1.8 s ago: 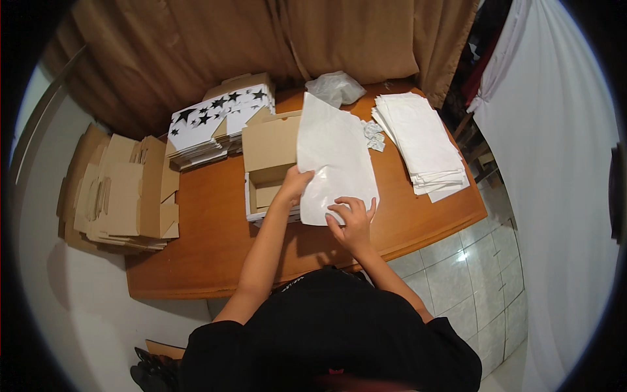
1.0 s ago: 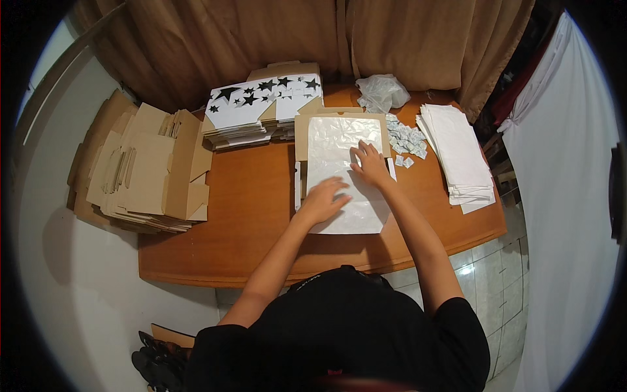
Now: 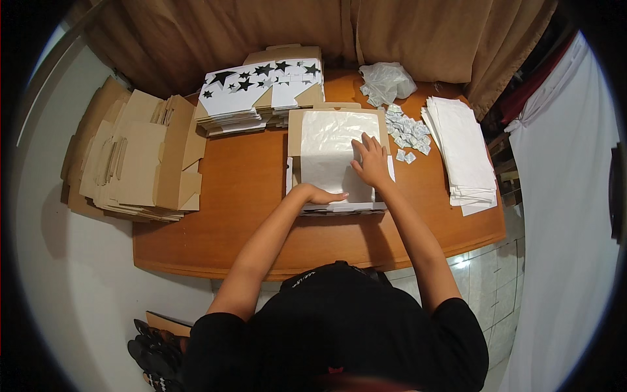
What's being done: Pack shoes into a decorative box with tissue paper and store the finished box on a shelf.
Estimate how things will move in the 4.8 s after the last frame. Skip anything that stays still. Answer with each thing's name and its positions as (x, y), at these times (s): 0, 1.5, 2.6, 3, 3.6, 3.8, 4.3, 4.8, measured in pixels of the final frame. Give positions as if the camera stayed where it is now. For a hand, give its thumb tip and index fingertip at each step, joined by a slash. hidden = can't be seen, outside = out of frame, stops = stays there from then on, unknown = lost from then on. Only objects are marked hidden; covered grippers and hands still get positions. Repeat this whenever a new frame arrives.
pair of black rhinestone sandals: hidden outside outside outside outside outside (163, 377) (213, 343)
left hand: (352, 198)/(334, 199) (276, 316)/(268, 307) outside outside outside outside outside (157, 316)/(162, 299)
right hand: (353, 163)/(354, 142) (295, 293)/(285, 289) outside/(167, 384) outside/(171, 388) outside/(158, 383) (163, 389)/(159, 377) (180, 364)/(176, 349) (255, 326)/(237, 299)

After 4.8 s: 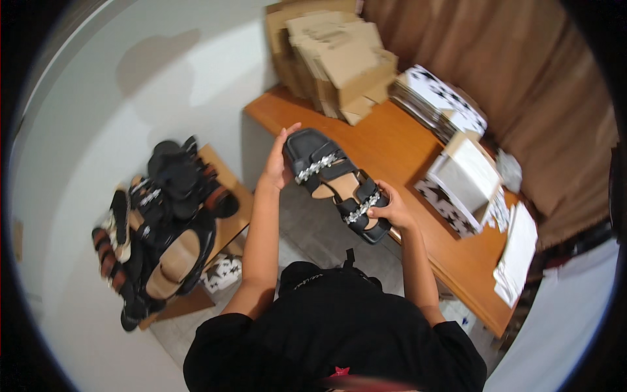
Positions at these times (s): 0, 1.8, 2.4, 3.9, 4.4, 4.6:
pair of black rhinestone sandals: (338, 184) (472, 193) (455, 193) (446, 198) stops
small silica gel packet: hidden hidden (491, 218) (482, 224) (488, 219) (475, 199)
left hand: (286, 131)/(303, 128) (427, 175)/(433, 159) (422, 172)/(432, 157) (454, 190)/(459, 179) (450, 176)/(454, 165) (448, 170)/(453, 158)
right hand: (365, 212)/(366, 186) (485, 205)/(488, 203) (465, 201)/(467, 200) (478, 224)/(486, 226) (484, 216)/(485, 219) (473, 199)/(473, 199)

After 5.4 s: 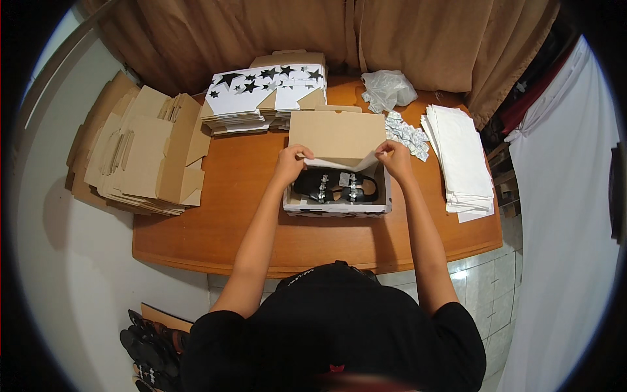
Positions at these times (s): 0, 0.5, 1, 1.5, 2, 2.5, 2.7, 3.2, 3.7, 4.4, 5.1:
white tissue paper sheet: (340, 165) (339, 188) (339, 184) (338, 187) (338, 187) hidden hidden hidden hidden hidden hidden
left hand: (306, 162)/(309, 159) (297, 193)/(302, 193) (339, 215)/(329, 206) (303, 206)/(294, 198) (299, 206)/(297, 201) (299, 206)/(292, 206) (327, 222)/(320, 212) (327, 229)/(330, 215) (324, 229)/(332, 216) (330, 218)/(332, 213) (327, 217)/(332, 212)
right hand: (376, 158)/(379, 148) (380, 196)/(377, 198) (341, 208)/(348, 207) (378, 158)/(393, 144) (390, 143)/(394, 140) (377, 195)/(383, 189) (374, 200)/(379, 193) (361, 209)/(368, 196) (362, 209)/(367, 198) (344, 219)/(346, 213) (342, 221)/(339, 211)

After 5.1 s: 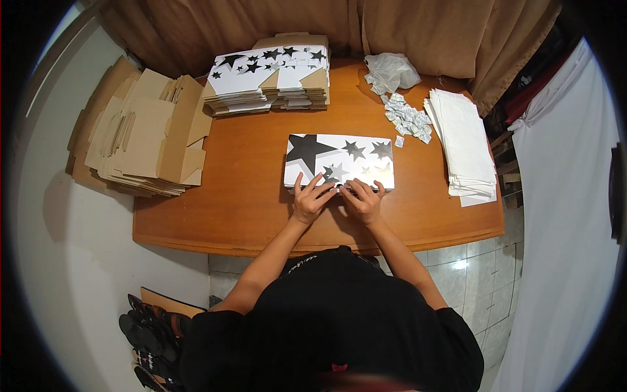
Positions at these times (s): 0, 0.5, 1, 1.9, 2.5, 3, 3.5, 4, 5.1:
assembled star-patterned shoe box: (340, 163) (340, 162) (339, 164) (311, 187) (224, 274) outside outside outside outside
left hand: (329, 195)/(335, 190) (334, 192)/(336, 183) (339, 187)/(331, 174) (301, 223)/(300, 215) (246, 323)/(227, 301) outside outside (222, 381)/outside unknown
right hand: (344, 200)/(342, 189) (345, 187)/(345, 179) (376, 152)/(381, 138) (342, 208)/(338, 186) (278, 291)/(260, 253) outside/(203, 391) (223, 382)/(189, 377) (205, 376)/(176, 380) unknown

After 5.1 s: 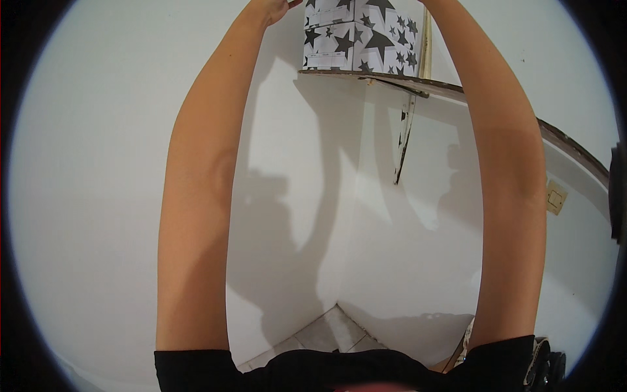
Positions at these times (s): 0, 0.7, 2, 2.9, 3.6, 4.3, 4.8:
right hand: outside outside outside (413, 16)/outside unknown

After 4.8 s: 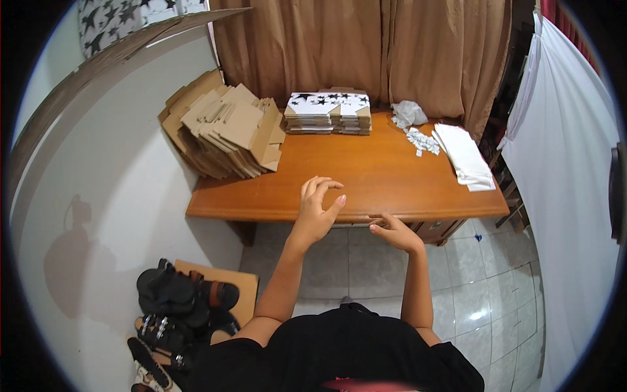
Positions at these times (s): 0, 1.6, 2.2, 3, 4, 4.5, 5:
flat star-patterned box blank: (328, 103) (326, 104) (329, 104) (329, 103) (347, 110) (373, 111) (383, 94)
left hand: (341, 200)/(336, 188) (316, 127)/(314, 124) (315, 129)/(315, 124) (315, 127)/(315, 122) (343, 142)/(349, 133) (360, 128)/(371, 122) (367, 94)/(364, 80)
right hand: (368, 229)/(369, 217) (343, 124)/(346, 127) (361, 128)/(370, 129) (354, 125)/(366, 124) (389, 138)/(389, 136) (421, 130)/(421, 125) (385, 159)/(394, 157)

